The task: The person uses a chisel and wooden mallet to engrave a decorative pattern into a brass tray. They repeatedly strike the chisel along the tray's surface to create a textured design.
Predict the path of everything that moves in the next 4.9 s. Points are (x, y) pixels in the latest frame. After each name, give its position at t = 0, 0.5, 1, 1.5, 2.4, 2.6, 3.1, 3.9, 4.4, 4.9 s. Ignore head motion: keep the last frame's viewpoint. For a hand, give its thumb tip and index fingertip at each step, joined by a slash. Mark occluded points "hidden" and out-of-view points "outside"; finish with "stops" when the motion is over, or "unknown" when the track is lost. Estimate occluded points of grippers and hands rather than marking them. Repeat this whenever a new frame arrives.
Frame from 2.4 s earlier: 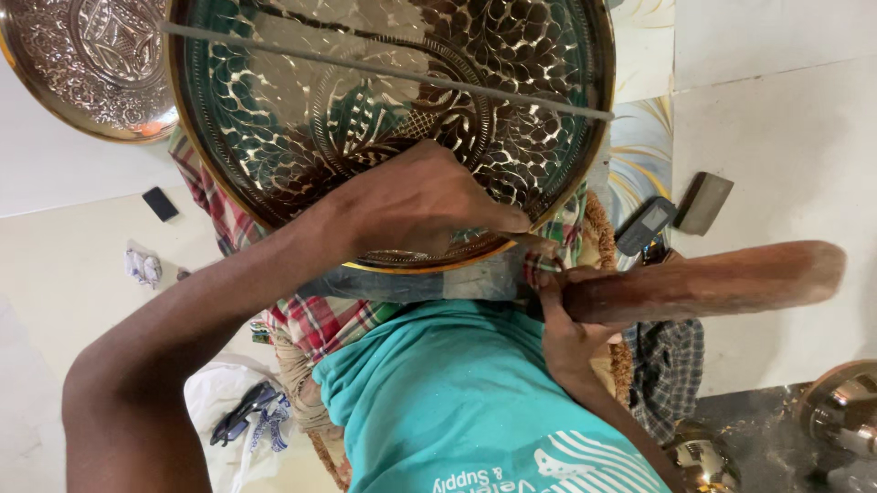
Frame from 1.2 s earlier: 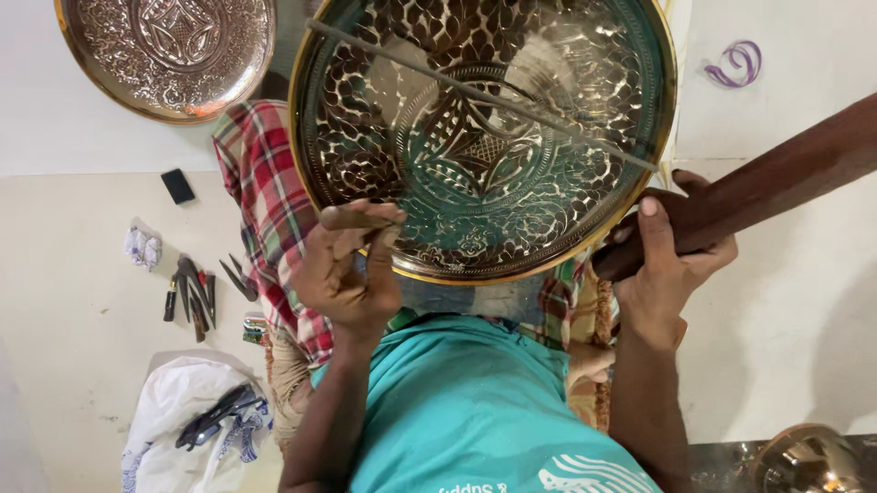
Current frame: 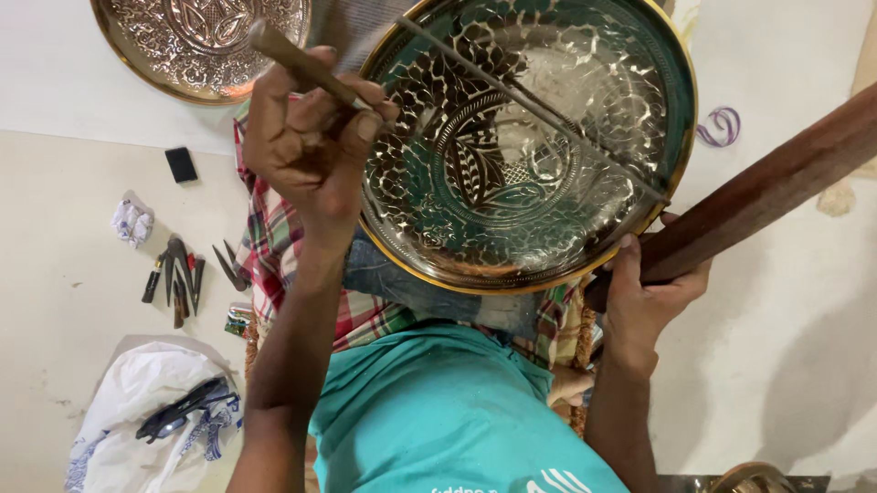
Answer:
wooden mallet stick: (754, 192) (704, 201) (479, 197) (453, 150) (454, 202) (451, 208) (454, 208) (489, 177) (528, 153) (553, 253)
small metal chisel: (312, 70) (445, 231) (449, 236) (448, 234) (448, 248) (447, 251) (434, 253) (437, 236) (431, 230) (507, 262)
left hand: (367, 109)/(319, 66) (434, 248)/(444, 218) (425, 253)/(446, 221) (422, 262)/(442, 229) (422, 266)/(443, 223) (428, 273)/(440, 227) (433, 255)/(439, 238) (431, 256)/(437, 247) (435, 253)/(444, 223) (458, 272)/(504, 249)
right hand: (626, 236)/(670, 223) (585, 311)/(607, 287) (559, 290)/(556, 234) (570, 269)/(579, 235) (567, 270)/(569, 221) (567, 276)/(568, 227) (573, 284)/(567, 232) (630, 272)/(634, 236) (569, 274)/(580, 251) (536, 340)/(555, 322)

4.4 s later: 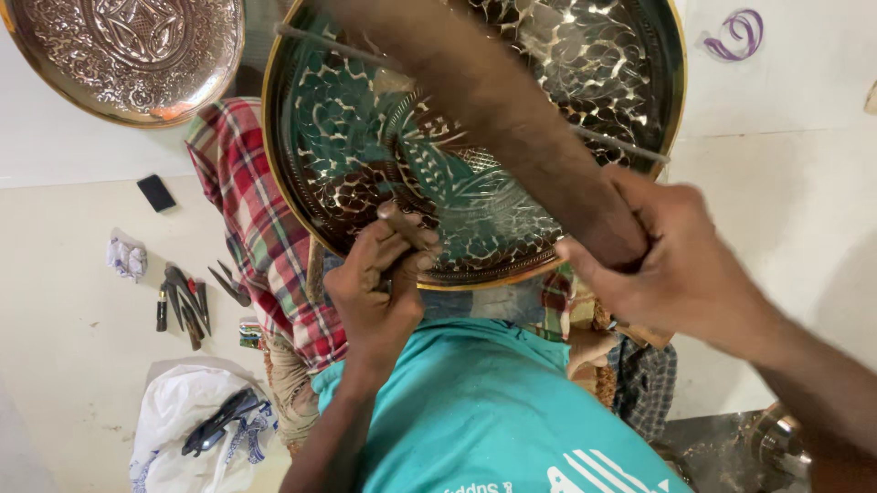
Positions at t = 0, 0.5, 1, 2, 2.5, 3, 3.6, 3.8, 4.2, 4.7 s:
wooden mallet stick: (500, 123) (551, 222) (574, 197) (573, 205) (528, 225) (576, 211) (575, 229) (565, 226) (465, 181) (439, 184)
small metal chisel: (407, 229) (498, 246) (493, 241) (496, 247) (491, 253) (490, 252) (452, 222) (452, 235) (444, 238) (437, 249)
left hand: (418, 251)/(419, 219) (447, 264)/(493, 233) (439, 261)/(487, 226) (442, 269)/(493, 230) (435, 275)/(490, 238) (432, 277)/(487, 239) (443, 255)/(453, 214) (421, 252)/(450, 220) (414, 253)/(440, 231) (412, 257)/(442, 229)
right hand: (565, 254)/(575, 225) (544, 320)/(564, 297) (579, 290)/(597, 265) (565, 300)/(580, 265) (569, 305)/(589, 255) (563, 316)/(579, 286) (524, 331)/(546, 303) (520, 330)/(545, 307) (551, 291)/(569, 251) (563, 287)/(575, 236)

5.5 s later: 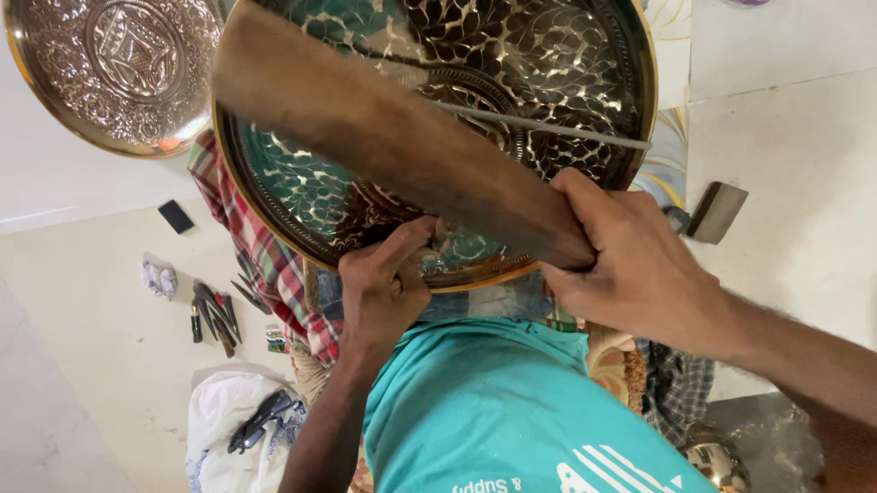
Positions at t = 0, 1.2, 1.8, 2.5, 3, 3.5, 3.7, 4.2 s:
wooden mallet stick: (411, 144) (415, 196) (416, 183) (415, 123) (499, 128) (533, 185) (475, 167) (433, 198)
small metal chisel: (438, 234) (414, 255) (434, 248) (441, 233) (399, 235) (425, 210) (428, 211) (411, 234)
left hand: (403, 254)/(426, 228) (418, 252)/(427, 235) (411, 252)/(430, 232) (408, 262)/(428, 227) (406, 249)/(402, 225) (412, 210)/(424, 196) (407, 216)/(428, 204) (405, 224)/(426, 197)
right hand: (564, 277)/(554, 205) (547, 283)/(548, 236) (564, 277)/(561, 227) (549, 257)/(556, 210) (550, 278)/(556, 233) (540, 294)/(568, 276) (553, 283)/(574, 233) (607, 269)/(606, 207)

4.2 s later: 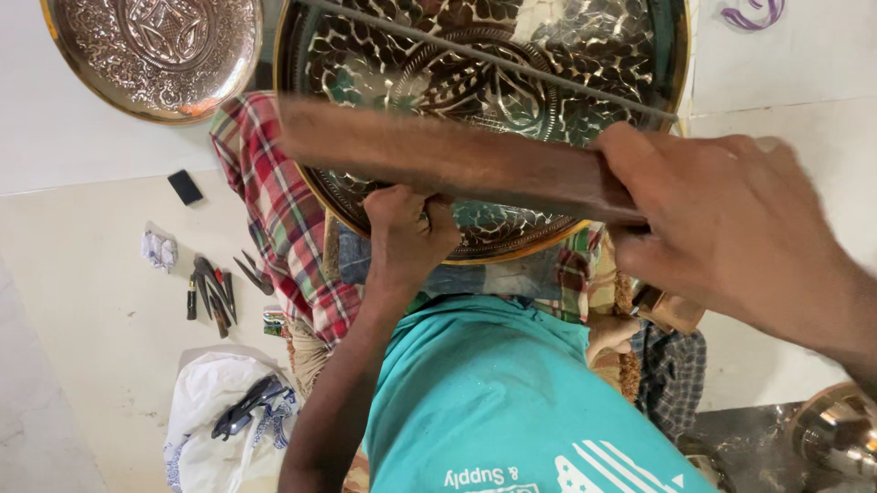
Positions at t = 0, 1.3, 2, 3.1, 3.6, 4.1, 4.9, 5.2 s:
wooden mallet stick: (466, 162) (459, 110) (460, 99) (542, 79) (476, 91) (467, 137) (481, 120) (481, 128)
small metal chisel: (436, 203) (468, 180) (472, 174) (470, 160) (485, 168) (472, 183) stops
left hand: (430, 193)/(455, 165) (439, 187)/(465, 160) (440, 197)/(464, 152) (437, 194)/(458, 156) (441, 201)/(469, 153) (444, 207)/(467, 154) (449, 209)/(472, 159) (448, 211)/(477, 155)
right hand: (631, 237)/(634, 174) (645, 223)/(652, 175) (616, 217)/(617, 145) (613, 205)/(618, 133) (587, 202)/(591, 141) (596, 216)/(613, 167) (603, 221)/(619, 179) (601, 224)/(615, 176)

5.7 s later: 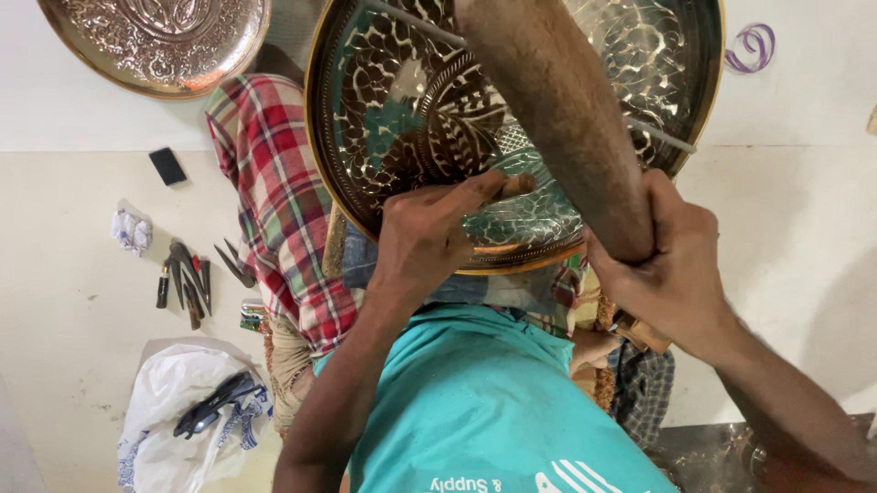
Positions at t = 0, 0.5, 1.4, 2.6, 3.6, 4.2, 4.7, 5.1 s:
wooden mallet stick: (565, 116) (526, 132) (500, 97) (622, 153) (594, 196) (580, 198) (623, 228) (604, 202)
small metal chisel: (510, 188) (509, 183) (497, 172) (528, 187) (527, 192) (531, 198) (534, 206) (531, 198)
left hand: (460, 223)/(492, 176) (461, 222)/(498, 168) (452, 216)/(481, 161) (465, 193)/(529, 176) (459, 202)/(527, 180) (456, 207)/(530, 186) (458, 203)/(532, 189) (457, 213)/(533, 184)
right hand: (606, 256)/(625, 213) (612, 246)/(630, 202) (610, 237)/(622, 182) (600, 260)/(624, 236) (577, 278)/(594, 259) (571, 280)/(588, 266) (568, 283)/(588, 266) (580, 275)/(601, 258)

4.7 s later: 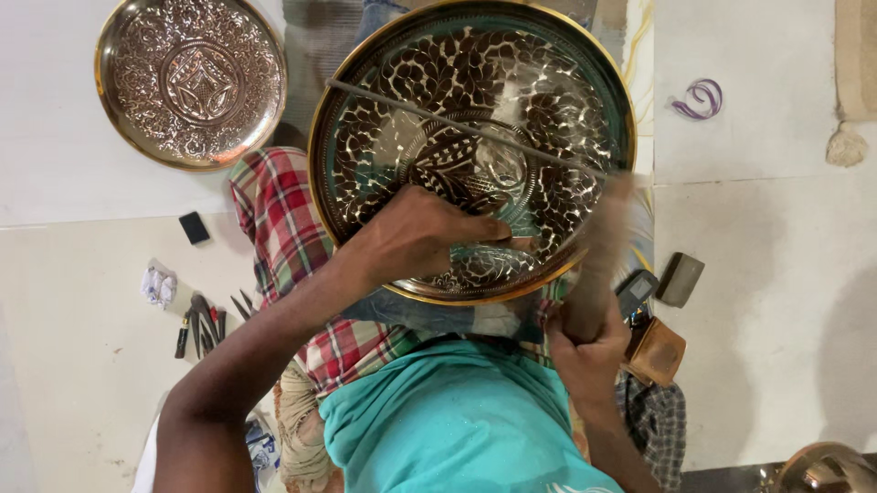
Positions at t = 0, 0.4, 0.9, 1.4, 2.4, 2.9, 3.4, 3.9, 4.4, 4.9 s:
wooden mallet stick: (599, 260) (576, 237) (604, 245) (498, 204) (478, 227) (463, 188) (484, 222) (477, 200) (492, 205) (489, 165)
small metal chisel: (511, 242) (508, 236) (466, 221) (478, 254) (476, 266) (476, 251) (477, 260) (477, 256) (479, 255) (479, 246)
left hand: (445, 244)/(507, 227) (445, 253)/(507, 224) (476, 250)/(476, 210) (456, 264)/(471, 242) (452, 267)/(471, 252) (457, 270)/(471, 254) (462, 281)/(473, 244) (458, 284)/(471, 238) (454, 279)/(470, 241) (455, 270)/(473, 238)
right hand: (555, 314)/(572, 297) (563, 305)/(580, 287) (541, 326)/(559, 315) (576, 286)/(580, 238) (599, 272)/(592, 222) (592, 273)/(589, 223) (597, 279)/(594, 224) (596, 284)/(594, 232) (588, 282)/(589, 230) (593, 271)/(595, 240)

